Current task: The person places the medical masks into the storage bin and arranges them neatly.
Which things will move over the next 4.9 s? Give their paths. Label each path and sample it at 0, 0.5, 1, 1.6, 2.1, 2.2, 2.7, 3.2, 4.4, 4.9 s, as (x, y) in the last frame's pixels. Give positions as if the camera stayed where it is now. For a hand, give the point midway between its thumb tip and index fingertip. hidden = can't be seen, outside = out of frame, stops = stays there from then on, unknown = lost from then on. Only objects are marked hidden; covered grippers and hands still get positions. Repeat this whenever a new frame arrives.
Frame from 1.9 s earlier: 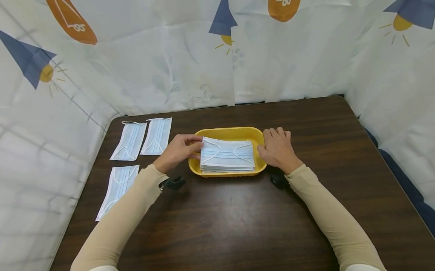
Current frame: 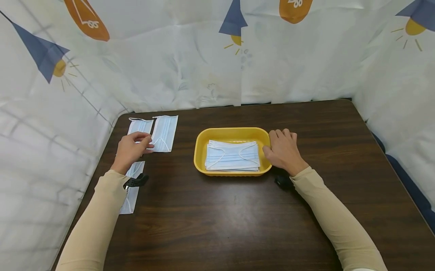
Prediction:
left hand: (141, 137) (136, 141) (135, 144) (140, 146) (141, 148) (141, 147) (139, 143) (138, 140) (134, 138) (133, 135)

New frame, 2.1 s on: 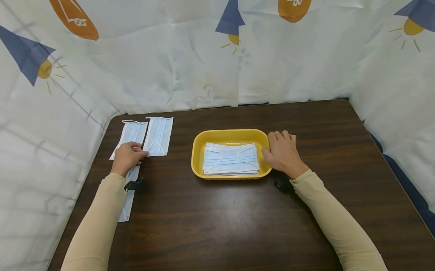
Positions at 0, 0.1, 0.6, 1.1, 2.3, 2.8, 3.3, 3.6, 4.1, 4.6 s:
light blue medical mask: (158, 136) (159, 136) (161, 138) (163, 143) (161, 140) (163, 138) (170, 138) (178, 139) (191, 142) (208, 145)
left hand: (135, 151) (135, 151) (133, 146) (132, 144) (127, 142) (126, 139) (133, 136) (140, 135) (152, 137) (169, 140)

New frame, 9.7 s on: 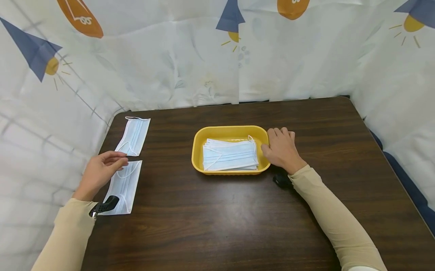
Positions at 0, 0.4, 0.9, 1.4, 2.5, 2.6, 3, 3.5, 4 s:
left hand: (116, 159) (107, 173) (101, 188) (103, 191) (103, 196) (102, 196) (100, 190) (97, 186) (99, 186)

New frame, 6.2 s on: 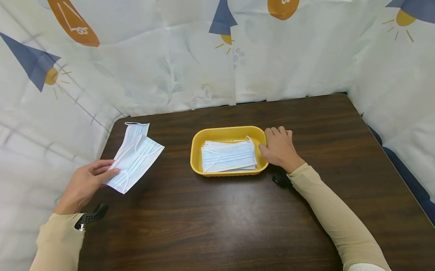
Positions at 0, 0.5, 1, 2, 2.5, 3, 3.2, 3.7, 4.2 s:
light blue medical mask: (135, 163) (146, 156) (158, 149) (194, 147) (210, 147) (226, 149) (229, 151) (228, 156) (228, 156)
left hand: (109, 168) (121, 160) (134, 149) (174, 144) (189, 142) (206, 142) (210, 143) (210, 145) (208, 140)

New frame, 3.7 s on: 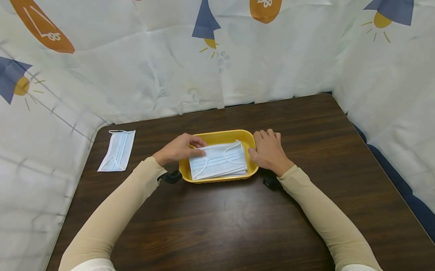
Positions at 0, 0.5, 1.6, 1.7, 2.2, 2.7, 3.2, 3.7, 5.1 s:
light blue medical mask: (117, 151) (117, 151) (117, 151) (117, 151) (117, 151) (117, 151) (117, 151) (100, 153) (101, 154)
left hand: (198, 151) (196, 145) (141, 138) (135, 138) (105, 139) (88, 147) (87, 155) (93, 162) (90, 164)

